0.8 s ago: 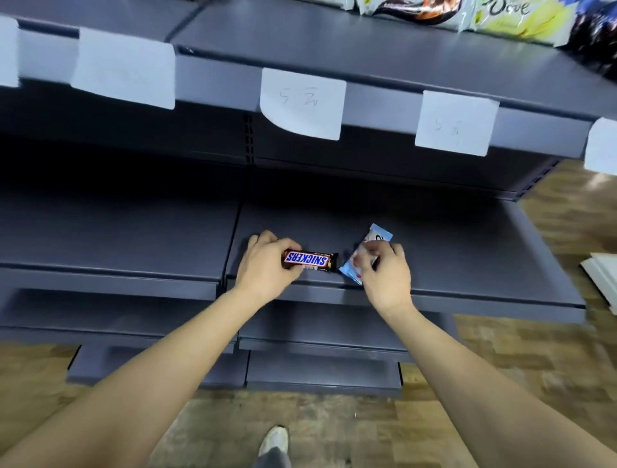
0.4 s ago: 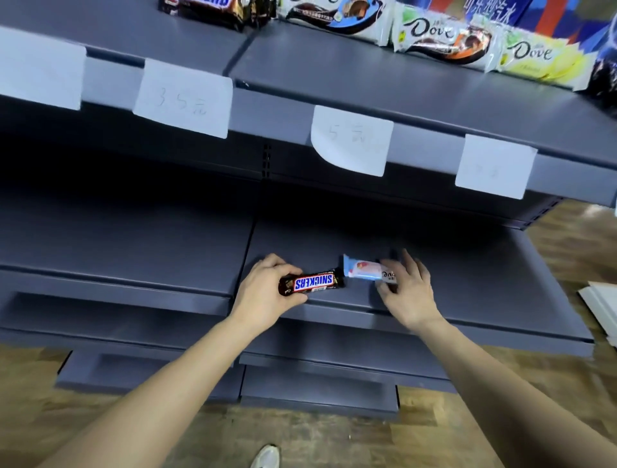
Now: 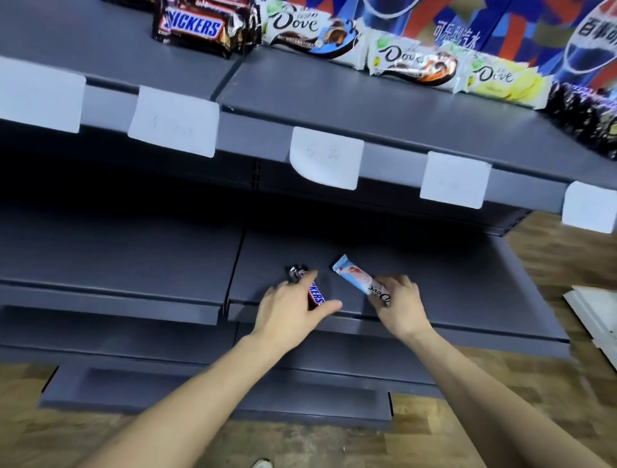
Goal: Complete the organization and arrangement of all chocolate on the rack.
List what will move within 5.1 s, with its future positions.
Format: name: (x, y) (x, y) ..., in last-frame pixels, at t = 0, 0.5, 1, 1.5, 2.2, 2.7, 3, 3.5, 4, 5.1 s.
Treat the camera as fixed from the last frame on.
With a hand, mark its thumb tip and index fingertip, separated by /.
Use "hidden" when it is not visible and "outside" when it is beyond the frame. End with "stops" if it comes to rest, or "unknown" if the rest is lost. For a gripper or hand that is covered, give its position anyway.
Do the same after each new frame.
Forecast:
Snickers bar: (309, 289) (330, 312) (355, 372) (342, 372) (330, 307) (342, 312) (345, 328) (401, 357) (472, 221) (332, 64)
light blue and pink Dove bar: (362, 281) (376, 300) (422, 320) (425, 338) (394, 307) (398, 302) (396, 316) (464, 331) outside (435, 34)
left hand: (337, 298)/(313, 265) (329, 325)/(330, 304) (364, 398)/(362, 370) (355, 400)/(349, 369) (337, 318)/(335, 297) (348, 323)/(346, 303) (353, 343)/(351, 320) (420, 400)/(419, 358) (512, 287)/(511, 218) (335, 72)/(337, 32)
right hand: (373, 295)/(375, 276) (388, 315)/(389, 291) (437, 345)/(441, 317) (435, 339)/(428, 307) (384, 310)/(403, 280) (402, 315)/(416, 291) (401, 329)/(409, 303) (474, 353)/(482, 308) (616, 223)/outside (439, 65)/(458, 22)

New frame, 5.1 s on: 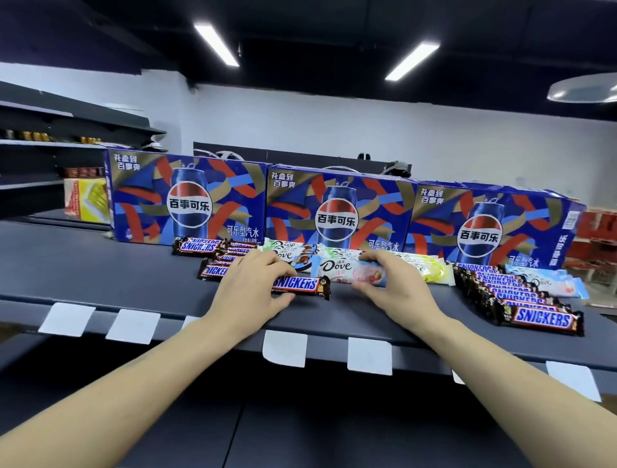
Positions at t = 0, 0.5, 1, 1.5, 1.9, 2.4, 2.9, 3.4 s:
Snickers bar: (295, 285) (274, 277) (190, 254) (187, 253) (198, 253) (194, 252) (194, 252) hidden
light blue and pink Dove bar: (349, 267) (316, 253) (235, 236) (230, 234) (237, 234) (292, 242) (473, 261) (576, 283)
left hand: (292, 295)/(292, 275) (272, 283)/(271, 265) (185, 260)/(185, 240) (179, 254)/(183, 238) (194, 257)/(197, 239) (264, 241)/(270, 232) (459, 275)/(453, 267) (585, 284)/(560, 273)
right hand: (354, 283)/(360, 260) (319, 263)/(327, 245) (237, 244)/(247, 228) (233, 241)/(243, 225) (240, 242)/(249, 228) (300, 251)/(307, 235) (475, 272)/(481, 253) (591, 288)/(592, 276)

